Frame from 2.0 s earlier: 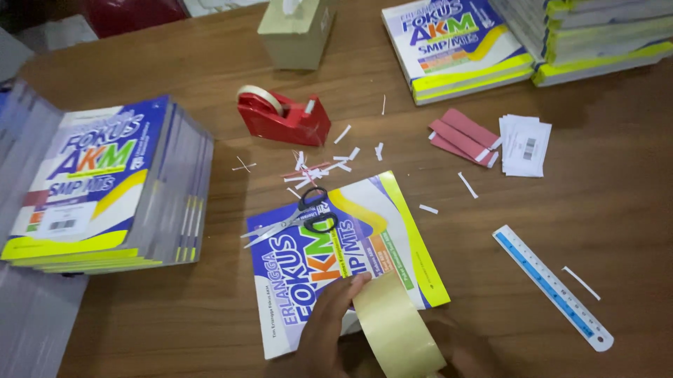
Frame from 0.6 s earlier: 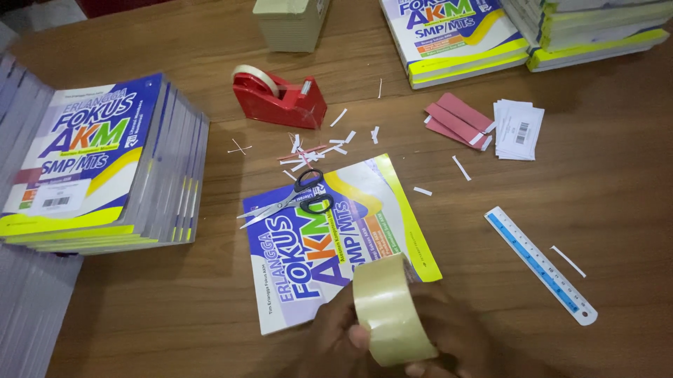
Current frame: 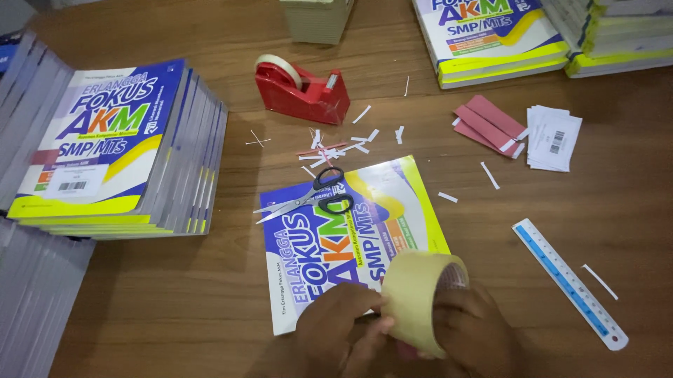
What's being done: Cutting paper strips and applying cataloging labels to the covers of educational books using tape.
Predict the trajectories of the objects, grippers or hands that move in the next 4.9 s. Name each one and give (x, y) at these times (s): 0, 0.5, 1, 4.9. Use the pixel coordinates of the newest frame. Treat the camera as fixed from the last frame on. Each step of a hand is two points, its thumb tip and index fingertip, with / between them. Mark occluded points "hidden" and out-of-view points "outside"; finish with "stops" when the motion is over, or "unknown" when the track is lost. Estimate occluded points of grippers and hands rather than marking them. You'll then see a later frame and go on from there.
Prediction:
roll of clear packing tape: (425, 301) (426, 302) (431, 301) (452, 310)
left hand: (390, 324)/(384, 308) (382, 308)/(382, 289) (386, 318)/(375, 315) (405, 333)/(400, 326)

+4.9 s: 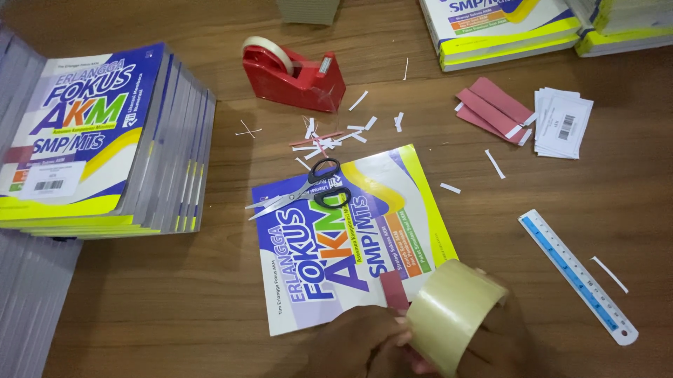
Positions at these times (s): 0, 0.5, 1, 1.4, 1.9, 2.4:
roll of clear packing tape: (455, 315) (465, 319) (459, 311) (450, 310) (438, 306) (440, 307)
left hand: (406, 339)/(401, 332) (415, 339)/(406, 341) (411, 331)/(406, 323) (398, 322)/(396, 316) (396, 327)/(391, 326) (402, 330)/(402, 296)

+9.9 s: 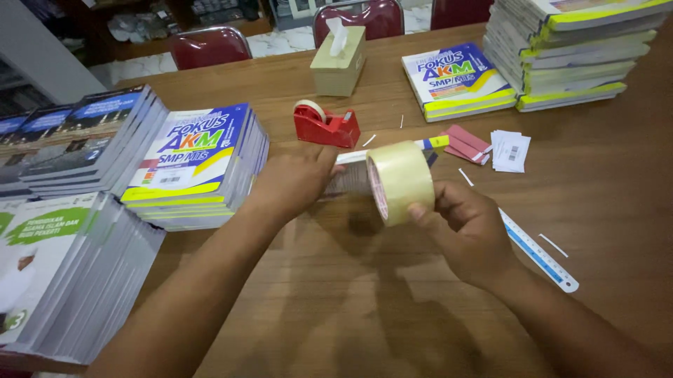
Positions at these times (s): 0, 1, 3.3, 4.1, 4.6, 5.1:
roll of clear packing tape: (401, 183) (392, 222) (406, 301) (370, 280) (391, 277) (389, 263)
Fokus AKM book: (363, 168) (382, 291) (393, 290) (402, 311) (420, 283) (419, 262)
left hand: (334, 170)/(324, 161) (356, 232)/(349, 229) (371, 274)/(391, 220) outside/(350, 326) outside/(406, 327) (406, 335)/(389, 309)
right hand: (413, 210)/(411, 208) (393, 227)/(388, 222) (413, 316)/(408, 290) (396, 274)/(394, 242) (405, 263)/(401, 246) (400, 246)/(399, 226)

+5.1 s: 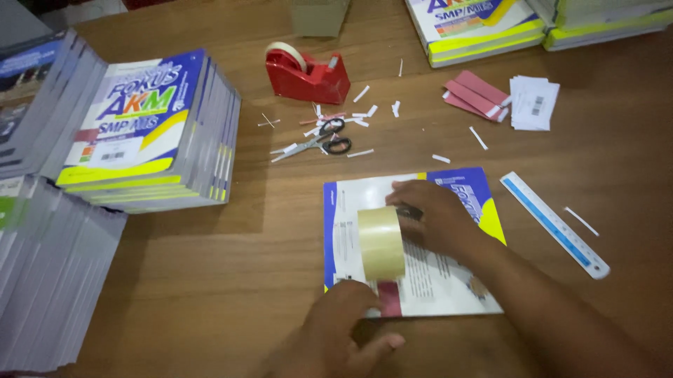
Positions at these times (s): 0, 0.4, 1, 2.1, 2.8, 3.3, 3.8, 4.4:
roll of clear packing tape: (381, 244) (388, 245) (386, 238) (386, 238) (386, 238) (378, 237) (379, 231) (380, 230)
black-handled scissors: (316, 142) (316, 142) (311, 136) (345, 143) (469, 195) (474, 296) (448, 277) (424, 270)
left hand: (397, 341)/(377, 309) (383, 278)/(366, 206) (280, 145)/(274, 131) (316, 153)/(318, 147) (308, 134)/(304, 117) (378, 276)/(371, 195) (378, 243)/(369, 192) (379, 240)/(367, 190)
right hand: (391, 229)/(391, 205) (408, 200)/(400, 179) (333, 137)/(331, 129) (372, 147)/(360, 123) (473, 230)/(486, 217) (517, 325)/(500, 287) (490, 301)/(480, 278) (468, 301)/(473, 273)

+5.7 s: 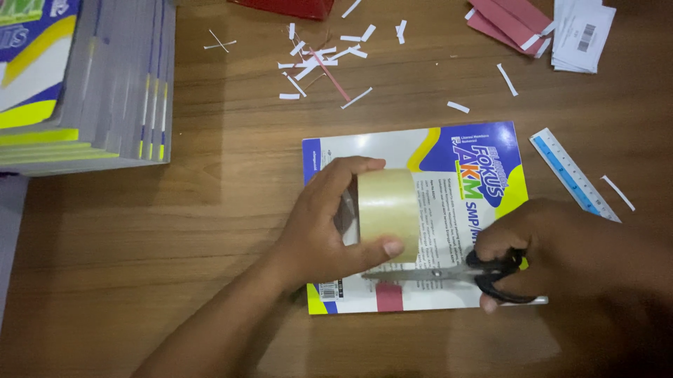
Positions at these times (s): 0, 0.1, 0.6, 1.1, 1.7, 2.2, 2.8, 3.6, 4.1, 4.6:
roll of clear packing tape: (387, 216) (388, 218) (390, 208) (410, 61) (429, 61) (429, 61) (429, 61) (429, 61) (429, 61) hidden
Fokus AKM book: (419, 217) (419, 217) (419, 217) (419, 217) (419, 217) (419, 217) (419, 217) (419, 217) (413, 200) (418, 182)
black-handled scissors: (447, 273) (448, 281) (499, 199) (504, 53) (434, 42) (438, 45) (438, 45) (438, 45) (438, 45) hidden
left hand: (393, 246)/(379, 168) (393, 245)/(380, 169) (398, 255)/(381, 143) (439, 92)/outside (391, 148)/(373, 86) (377, 228)/(378, 172) (380, 231)/(376, 167) (414, 302)/(410, 205) (442, 295)/(444, 246) (314, 242)/(353, 192)
right hand: (504, 291)/(505, 298) (501, 309)/(504, 309) (542, 250)/(528, 192) (513, 95)/(525, 74) (464, 76)/(469, 57) (383, 290)/(398, 186) (388, 300)/(394, 192) (458, 204)/(445, 172) outside (558, 216)/(552, 161)

